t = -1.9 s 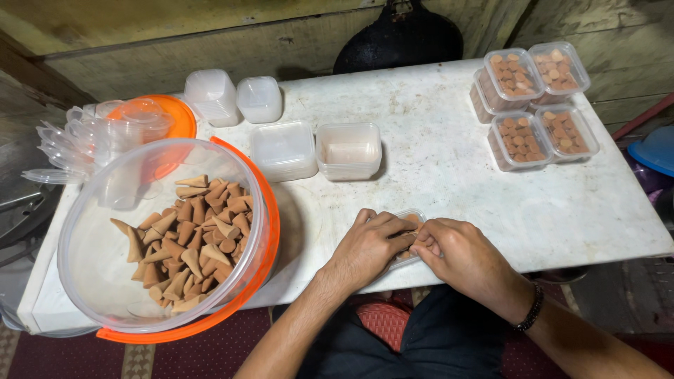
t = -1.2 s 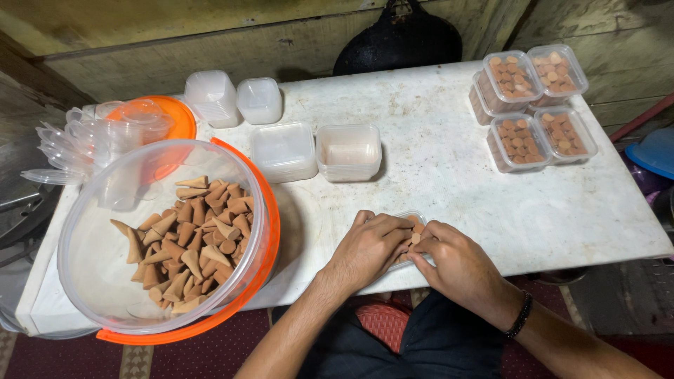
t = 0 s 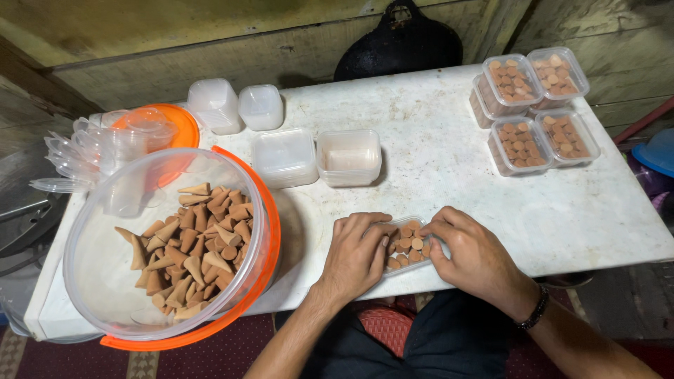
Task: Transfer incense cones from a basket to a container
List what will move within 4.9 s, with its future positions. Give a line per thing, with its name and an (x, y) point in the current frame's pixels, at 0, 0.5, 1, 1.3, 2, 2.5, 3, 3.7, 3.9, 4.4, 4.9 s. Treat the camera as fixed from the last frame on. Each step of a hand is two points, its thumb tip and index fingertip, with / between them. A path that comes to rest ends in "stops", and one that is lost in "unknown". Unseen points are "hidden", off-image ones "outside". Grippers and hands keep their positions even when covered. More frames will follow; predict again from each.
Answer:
brown incense cone: hidden hidden hidden hidden hidden hidden hidden (163, 191) (228, 177) (407, 224) (398, 236)
left hand: (385, 238)/(394, 233) (395, 253)/(397, 247) (395, 250)/(398, 242) (380, 258)/(388, 249) (136, 265)/(141, 247) (190, 212)/(199, 204) (198, 212)/(202, 206) (111, 210)/(111, 183) (124, 243)/(127, 221) (362, 231)/(364, 218) (366, 231)/(377, 222)
right hand: (434, 242)/(426, 237) (436, 244)/(428, 233) (444, 241)/(433, 223) (454, 226)/(438, 204) (204, 215)/(178, 218) (201, 171)/(169, 173) (199, 177)/(169, 177) (178, 196)/(164, 180) (238, 183)/(224, 167) (421, 228)/(409, 213) (402, 239)/(399, 237)

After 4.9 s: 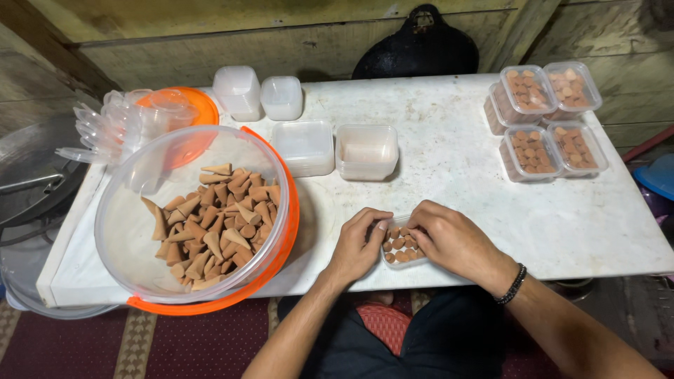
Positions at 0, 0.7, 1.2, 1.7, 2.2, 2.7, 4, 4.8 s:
brown incense cone: hidden hidden hidden hidden hidden hidden (348, 202) (413, 246)
left hand: (382, 223)/(393, 216) (382, 223)/(391, 216) (378, 221)/(386, 214) (369, 220)/(377, 208) (248, 257)/(254, 239) (215, 216)/(218, 208) (305, 211)/(308, 207) (380, 225)/(385, 211)
right hand: (416, 233)/(412, 231) (414, 236)/(414, 234) (445, 223)/(437, 216) (446, 230)/(436, 218) (301, 180)/(288, 179) (214, 168)/(195, 175) (368, 211)/(362, 194) (419, 252)/(413, 245)

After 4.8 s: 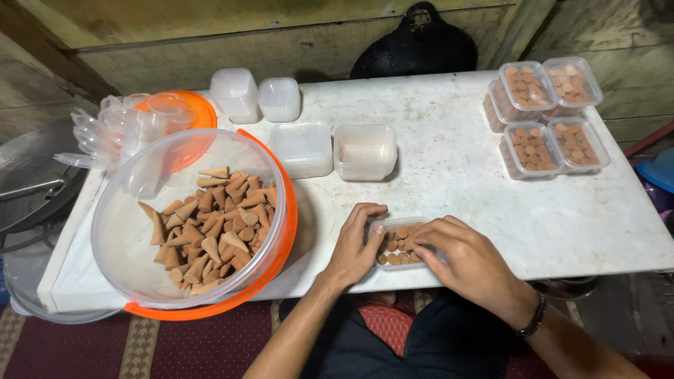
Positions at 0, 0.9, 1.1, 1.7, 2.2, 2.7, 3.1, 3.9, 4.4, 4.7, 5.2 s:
left hand: (380, 223)/(384, 208) (387, 232)/(389, 213) (389, 239)/(390, 213) (390, 241)/(390, 213) (381, 232)/(387, 212) (346, 284)/(356, 256) (145, 220)/(165, 204) (202, 223)/(215, 219) (207, 223)/(212, 220) (205, 219)/(205, 214) (225, 220)/(212, 225)
right hand: (419, 249)/(412, 242) (419, 250)/(412, 245) (428, 251)/(413, 244) (432, 255)/(411, 247) (433, 253)/(417, 246) (394, 199)/(379, 208) (247, 182)/(217, 192) (235, 186)/(221, 190) (235, 188)/(218, 190) (233, 186)/(216, 187) (293, 174)/(284, 166)

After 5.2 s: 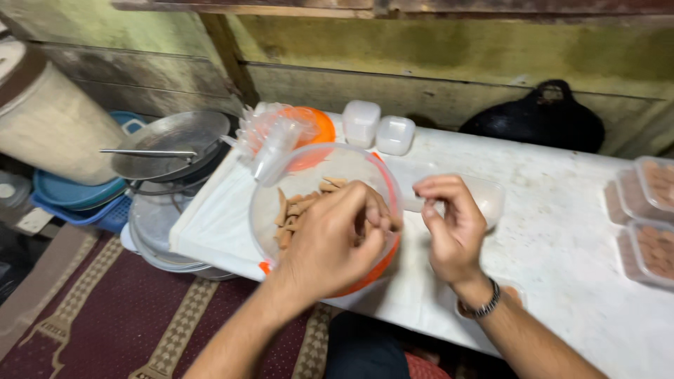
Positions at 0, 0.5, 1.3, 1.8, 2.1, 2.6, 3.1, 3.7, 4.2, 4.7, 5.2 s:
brown incense cone: (392, 222) (518, 286) (478, 290) (471, 291) (474, 292) (476, 293) (491, 295) hidden hidden hidden hidden
left hand: (375, 224)/(371, 224) (500, 278)/(482, 280) (462, 275)/(469, 269) (463, 276)/(471, 271) (463, 275)/(471, 271) (463, 276)/(471, 272) (463, 277)/(471, 271) (421, 310)/(429, 290) (313, 199)/(316, 196) (318, 203)/(317, 194) (311, 204)/(326, 181)
right hand: (428, 203)/(421, 195) (527, 298)/(528, 283) (486, 295)/(483, 290) (478, 298)/(479, 299) (481, 299)/(483, 298) (484, 302)/(485, 297) (499, 297)/(499, 296) (458, 205)/(427, 209) (338, 162)/(330, 163) (343, 175)/(332, 172) (341, 178)/(332, 173)

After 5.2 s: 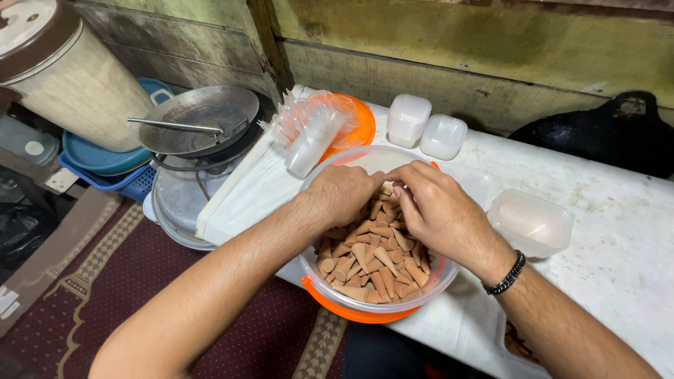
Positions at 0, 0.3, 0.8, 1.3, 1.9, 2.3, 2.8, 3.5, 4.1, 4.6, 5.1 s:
brown incense cone: hidden hidden hidden (584, 322) (562, 339) (532, 340) (528, 342) (555, 339) (557, 336) hidden hidden
left hand: (354, 207)/(371, 184) (362, 205)/(371, 187) (362, 201)/(363, 191) (561, 328)/(557, 321) (518, 306)/(524, 298) (516, 313)/(520, 304) (518, 315)/(524, 308) (517, 315)/(523, 307) (520, 314)/(524, 306) outside/(558, 370) (361, 213)/(364, 205)
right hand: (400, 189)/(389, 182) (403, 187)/(391, 182) (419, 172)/(405, 165) (585, 323)/(593, 311) (582, 352)/(577, 335) (542, 351)/(536, 344) (536, 353)/(533, 346) (571, 355)/(562, 343) (570, 355)/(564, 342) (568, 294)/(560, 287) (404, 195)/(390, 188)

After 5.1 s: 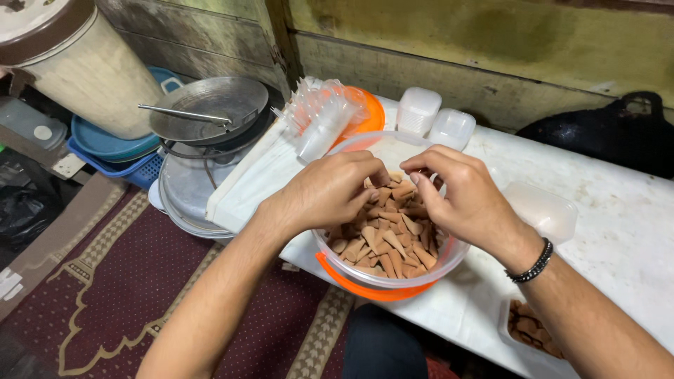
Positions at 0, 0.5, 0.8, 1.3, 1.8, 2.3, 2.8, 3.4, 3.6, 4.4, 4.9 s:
small clear plastic container of cones: (534, 330) (534, 330) (534, 330) (534, 330) (534, 330) (534, 330) (534, 330) (534, 330) (532, 329) (520, 324) (520, 326)
brown incense cone: hidden hidden hidden hidden hidden hidden hidden (597, 331) (593, 342) (538, 329) (542, 327)
left hand: (376, 192)/(379, 186) (367, 201)/(370, 197) (363, 205)/(368, 199) (397, 182)/(398, 187) (404, 180)/(402, 186) (396, 173)/(397, 178) (415, 202)/(413, 199) (571, 326)/(571, 322) (537, 308)/(546, 292) (519, 304)/(525, 282) (522, 311)/(529, 283)
right hand: (419, 175)/(405, 169) (440, 170)/(415, 159) (445, 167)/(419, 146) (453, 156)/(437, 134) (450, 158)/(436, 136) (452, 158)/(438, 134) (483, 202)/(497, 180) (611, 347)/(611, 327) (604, 355)/(598, 337) (540, 349)/(529, 336) (568, 360)/(529, 334)

